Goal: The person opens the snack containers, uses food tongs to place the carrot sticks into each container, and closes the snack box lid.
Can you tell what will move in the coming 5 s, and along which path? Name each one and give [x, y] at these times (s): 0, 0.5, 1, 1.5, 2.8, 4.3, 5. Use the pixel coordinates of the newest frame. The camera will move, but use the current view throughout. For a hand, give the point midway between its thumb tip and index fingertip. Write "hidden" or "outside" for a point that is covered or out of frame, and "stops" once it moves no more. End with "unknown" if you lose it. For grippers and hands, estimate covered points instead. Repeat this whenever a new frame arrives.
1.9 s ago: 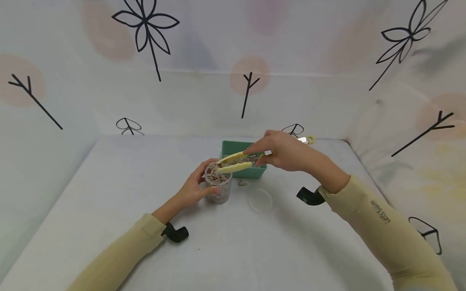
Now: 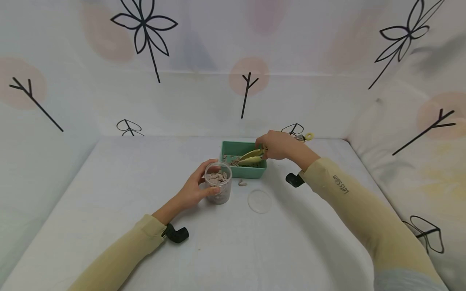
yellow food tongs: [265, 150] [271, 145] [275, 145] [265, 147] [300, 159] [306, 170] [307, 172]
small bunch of pale snack sticks: [234, 162] [235, 152] [237, 150] [220, 160] hidden hidden hidden
right hand: [266, 155] [270, 147] [276, 148] [265, 152] [300, 158] [312, 160] [264, 201]

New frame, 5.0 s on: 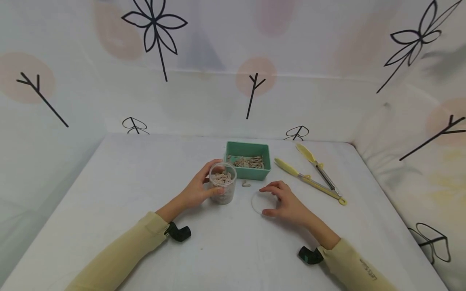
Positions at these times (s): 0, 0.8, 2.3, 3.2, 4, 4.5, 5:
clear round plastic lid: [264, 202] [261, 183] [224, 173] stops
right hand: [268, 202] [264, 186] [226, 176] stops

